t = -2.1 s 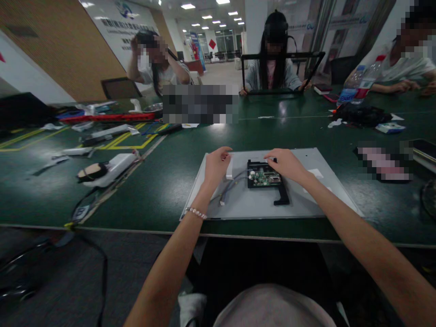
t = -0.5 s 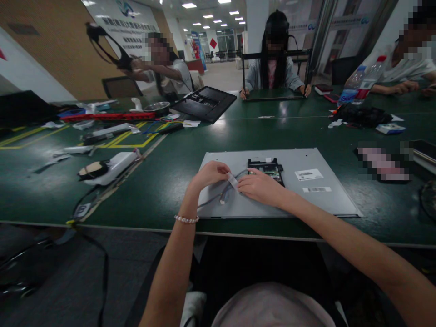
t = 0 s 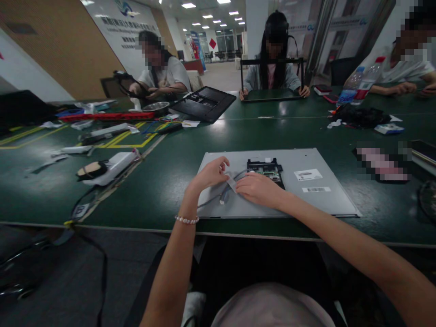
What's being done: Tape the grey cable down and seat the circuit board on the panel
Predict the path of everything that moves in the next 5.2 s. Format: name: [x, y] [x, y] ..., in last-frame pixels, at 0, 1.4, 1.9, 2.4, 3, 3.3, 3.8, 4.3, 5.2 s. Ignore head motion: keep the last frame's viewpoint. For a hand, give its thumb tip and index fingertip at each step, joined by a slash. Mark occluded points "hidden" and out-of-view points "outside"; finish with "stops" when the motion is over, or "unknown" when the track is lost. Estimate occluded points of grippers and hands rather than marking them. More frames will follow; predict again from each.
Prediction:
grey metal display panel: [272, 184] [272, 184] [272, 184] [272, 184] [266, 184] [259, 184] [234, 180] [211, 176] [201, 173]
circuit board in black bracket: [265, 174] [265, 174] [265, 174] [265, 174] [263, 175] [256, 176] [232, 174] [232, 174] [198, 168]
strip of pale tape: [232, 183] [231, 187] [232, 187] [234, 186] [163, 184] stops
left hand: [227, 178]/[229, 169] [232, 183]/[232, 179] [234, 184]/[232, 179] [237, 189]/[233, 179] [263, 191]/[265, 180] [270, 196]/[273, 184] [269, 199]/[273, 190] [267, 199]/[272, 191] [212, 181]/[207, 167]

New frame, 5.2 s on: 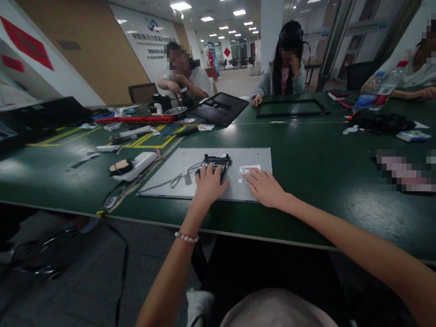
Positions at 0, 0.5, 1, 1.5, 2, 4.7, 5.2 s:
grey metal display panel: [217, 174] [217, 174] [217, 174] [217, 174] [217, 174] [242, 182] [257, 184]
circuit board in black bracket: [214, 167] [206, 156] stops
strip of pale tape: [188, 179] [188, 179] [190, 172] [201, 153] [209, 141] stops
left hand: [226, 180]/[221, 167] [218, 159]/[213, 155] [185, 176]/[185, 172] [183, 133]/[179, 135] [204, 145]/[207, 143] [187, 161]/[189, 159] [198, 161]/[200, 160]
right hand: [249, 185]/[244, 176] [249, 184]/[245, 174] [250, 185]/[245, 175] [249, 184]/[245, 174] [248, 183]/[244, 174] [314, 158]/[314, 151] [328, 162]/[333, 152]

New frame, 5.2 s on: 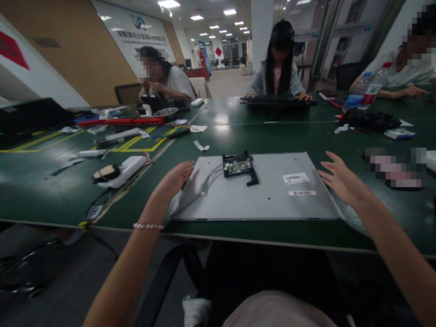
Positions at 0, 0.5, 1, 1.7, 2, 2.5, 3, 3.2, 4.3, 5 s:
grey metal display panel: [253, 186] [269, 187] [277, 189] [284, 190] stops
circuit board in black bracket: [238, 166] [238, 166] [238, 166] [238, 166] [238, 166] [265, 167] [267, 169] [270, 170] [274, 174] [274, 175]
left hand: [191, 165]/[194, 164] [212, 169]/[211, 164] [223, 171]/[222, 164] [236, 176]/[229, 166] [255, 177]/[249, 154] [258, 181]/[253, 151] [259, 183]/[255, 153] [259, 184]/[258, 154] [258, 187]/[259, 157] [261, 189]/[260, 156]
right hand: [323, 162]/[327, 153] [322, 170]/[330, 154] [321, 178]/[327, 162] [320, 181]/[323, 168] [314, 183]/[310, 169] [315, 184]/[310, 171] stops

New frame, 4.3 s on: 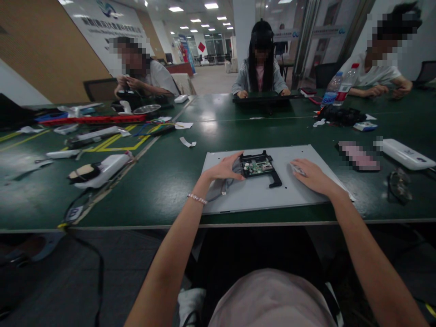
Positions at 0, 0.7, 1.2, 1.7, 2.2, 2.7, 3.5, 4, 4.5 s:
right hand: [295, 173]/[290, 164] [294, 173]/[289, 165] [292, 175]/[288, 161] [290, 177]/[286, 163] [289, 174]/[286, 159] [264, 179]/[256, 150] unknown

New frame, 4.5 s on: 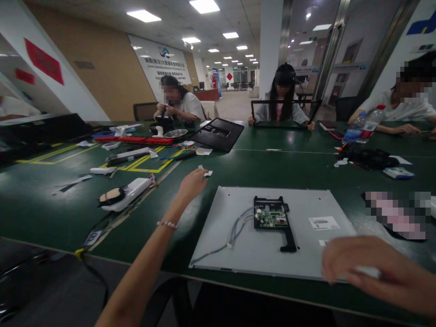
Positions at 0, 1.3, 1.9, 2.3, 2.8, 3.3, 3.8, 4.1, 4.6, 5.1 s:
strip of pale tape: [205, 172] [206, 168] [245, 178] [269, 195] [270, 195] [271, 196] [250, 191] stops
left hand: [207, 181]/[210, 175] [210, 174]/[210, 176] [238, 183]/[240, 183] [256, 200]/[260, 196] [260, 200]/[262, 198] [258, 202]/[264, 198] [250, 201]/[252, 202] [263, 203]/[259, 196] [266, 229]/[264, 197] [265, 228]/[265, 199]

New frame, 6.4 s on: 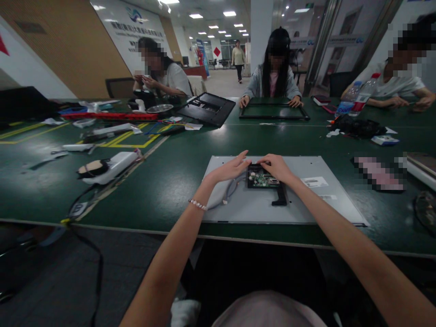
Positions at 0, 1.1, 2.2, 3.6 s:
strip of pale tape: hidden [240, 165] [236, 179] [235, 185]
left hand: [249, 161]/[248, 151] [238, 155]/[240, 150] [232, 169]/[233, 170] [229, 178]/[234, 180]
right hand: [262, 164]/[256, 164] [274, 162]/[268, 162] [257, 175]/[247, 171] [245, 196]/[237, 200]

